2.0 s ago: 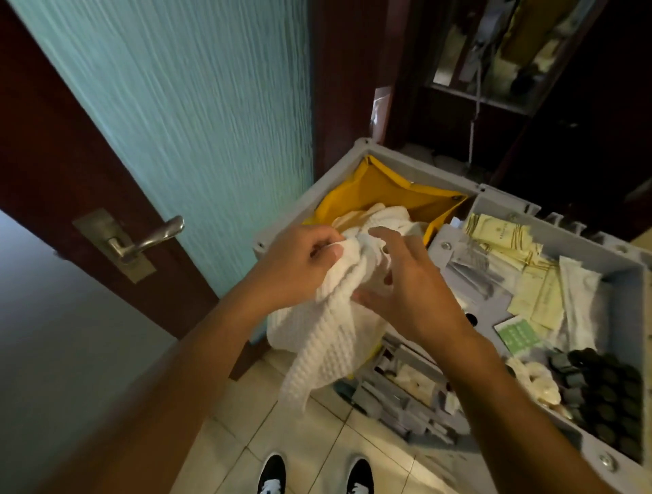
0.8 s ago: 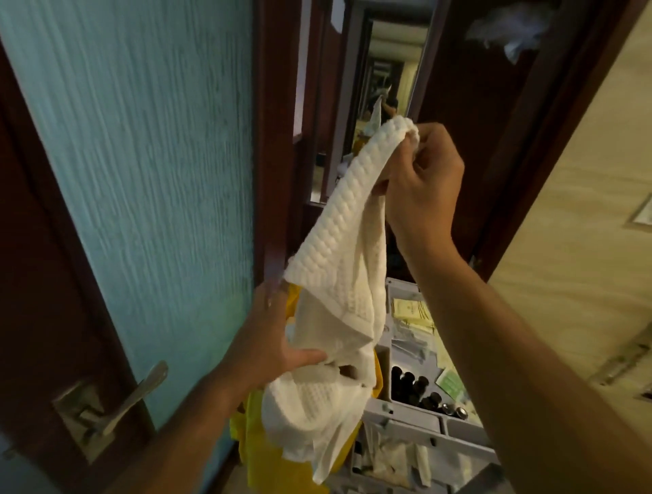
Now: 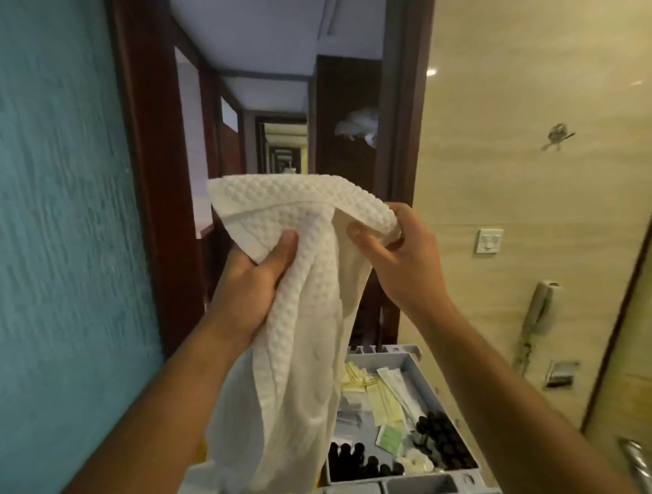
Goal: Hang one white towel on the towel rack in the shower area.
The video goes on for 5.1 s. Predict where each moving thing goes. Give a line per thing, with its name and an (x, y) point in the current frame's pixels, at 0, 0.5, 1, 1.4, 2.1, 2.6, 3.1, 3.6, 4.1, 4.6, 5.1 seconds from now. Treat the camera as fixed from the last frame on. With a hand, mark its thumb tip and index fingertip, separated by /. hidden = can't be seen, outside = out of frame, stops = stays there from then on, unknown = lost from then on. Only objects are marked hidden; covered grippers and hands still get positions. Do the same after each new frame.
white textured towel: (295, 326) (573, 263) outside outside (526, 349) (510, 348) (514, 356) (607, 442) outside outside outside
left hand: (294, 231)/(306, 220) (557, 56)/(623, 91) outside (649, 290)/(613, 282) (571, 266)/(564, 263) (542, 266)/(536, 268) (551, 274)/(543, 281) (630, 310)/(630, 313) outside outside outside
right hand: (351, 224)/(365, 209) outside/(644, 116) outside (636, 325)/(644, 342) (538, 304)/(537, 314) (553, 303)/(556, 305) (586, 328)/(585, 327) outside outside outside outside

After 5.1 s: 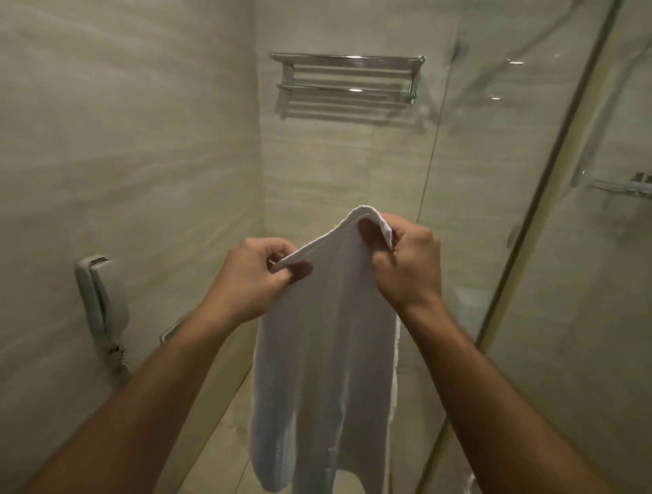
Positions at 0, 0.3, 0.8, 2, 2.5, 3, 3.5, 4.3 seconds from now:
white textured towel: (328, 356) (331, 299) (332, 258) (332, 177) (336, 176) (315, 159) (308, 153) (328, 155)
left hand: (301, 268)/(301, 269) (292, 270)/(282, 284) (289, 204)/(279, 215) (299, 148)/(301, 156) (312, 139)/(310, 143) (328, 125)/(325, 129) (310, 122)/(316, 116) (320, 125)/(321, 123)
right hand: (365, 216)/(362, 242) (371, 185)/(377, 207) (389, 174)/(393, 194) (377, 129)/(377, 138) (371, 130)/(368, 127) (332, 132)/(324, 128) (308, 123)/(311, 127) (322, 123)/(325, 128)

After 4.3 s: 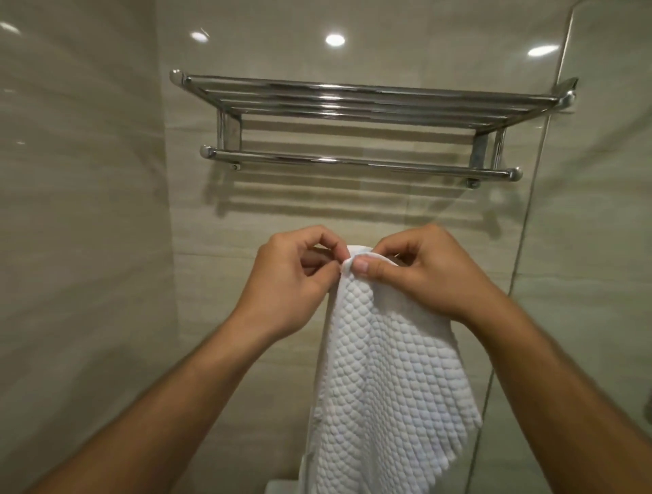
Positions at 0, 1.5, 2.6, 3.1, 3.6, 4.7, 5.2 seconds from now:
white textured towel: (387, 382) (298, 346) (435, 266) (421, 244) (416, 249) (387, 251) (431, 257)
left hand: (340, 264)/(346, 262) (236, 218)/(238, 222) (373, 152)/(378, 153) (381, 137)/(381, 137) (383, 148)/(387, 155) (376, 149)/(366, 155) (364, 154)/(350, 159)
right hand: (351, 263)/(360, 275) (385, 271)/(411, 274) (511, 167)/(511, 165) (470, 163)/(474, 148) (461, 158)/(461, 177) (476, 212)/(484, 218) (491, 170)/(489, 182)

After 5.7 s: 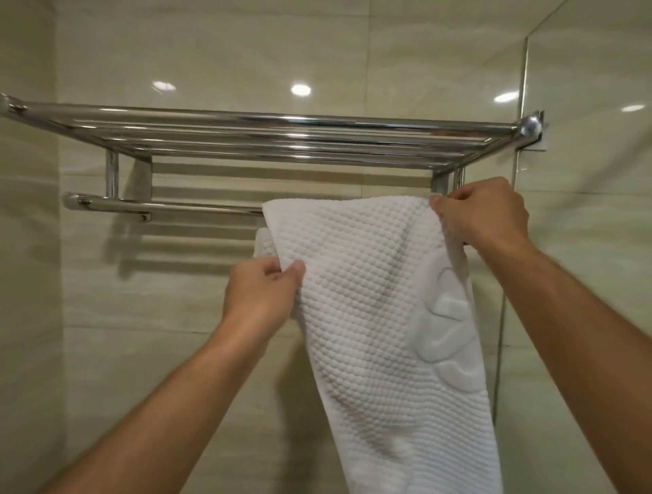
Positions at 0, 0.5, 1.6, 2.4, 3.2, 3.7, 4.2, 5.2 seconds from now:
white textured towel: (387, 341) (319, 348) (342, 351) (386, 346) (361, 350) (367, 351) (364, 339) (307, 369)
left hand: (304, 260)/(306, 273) (290, 188)/(266, 195) (292, 198)/(281, 214) (292, 238)/(296, 263) (281, 213)/(269, 214) (281, 207)/(265, 205) (283, 203)/(273, 205) (221, 346)/(216, 351)
right hand: (432, 192)/(439, 202) (431, 222)/(447, 235) (435, 196)/(446, 210) (430, 197)/(443, 211) (437, 221)/(455, 216) (447, 216)/(448, 226) (455, 215)/(456, 222) (349, 355)/(356, 355)

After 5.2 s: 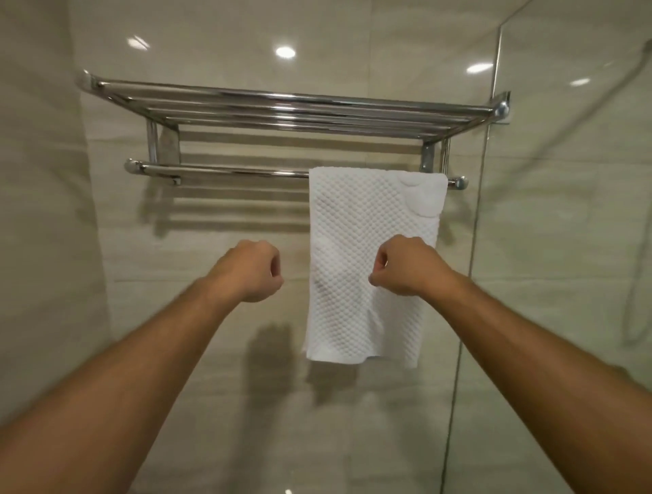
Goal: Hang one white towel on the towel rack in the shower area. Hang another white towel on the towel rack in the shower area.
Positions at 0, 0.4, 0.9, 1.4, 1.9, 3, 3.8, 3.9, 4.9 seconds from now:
left hand: (279, 277)/(277, 280) (173, 363)/(165, 364) unknown
right hand: (374, 277)/(379, 277) (236, 356)/(241, 354) unknown

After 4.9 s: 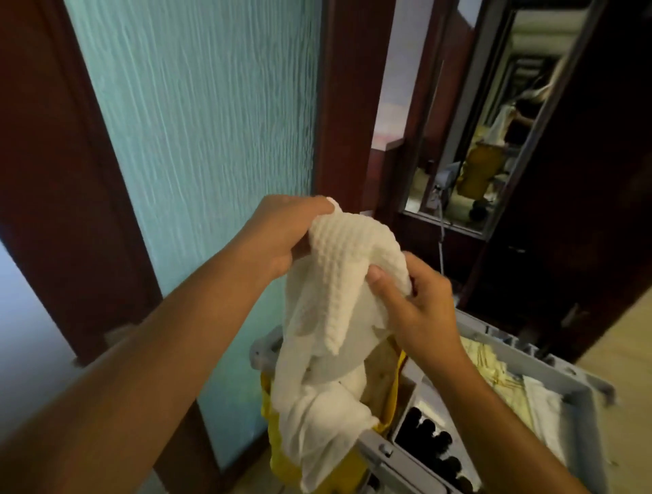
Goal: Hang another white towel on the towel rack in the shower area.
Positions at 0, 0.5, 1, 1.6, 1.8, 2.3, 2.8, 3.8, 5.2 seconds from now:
white textured towel: (331, 331) (528, 301) hidden hidden hidden hidden hidden hidden hidden
left hand: (336, 214)/(338, 213) outside unknown
right hand: (369, 270)/(367, 265) outside unknown

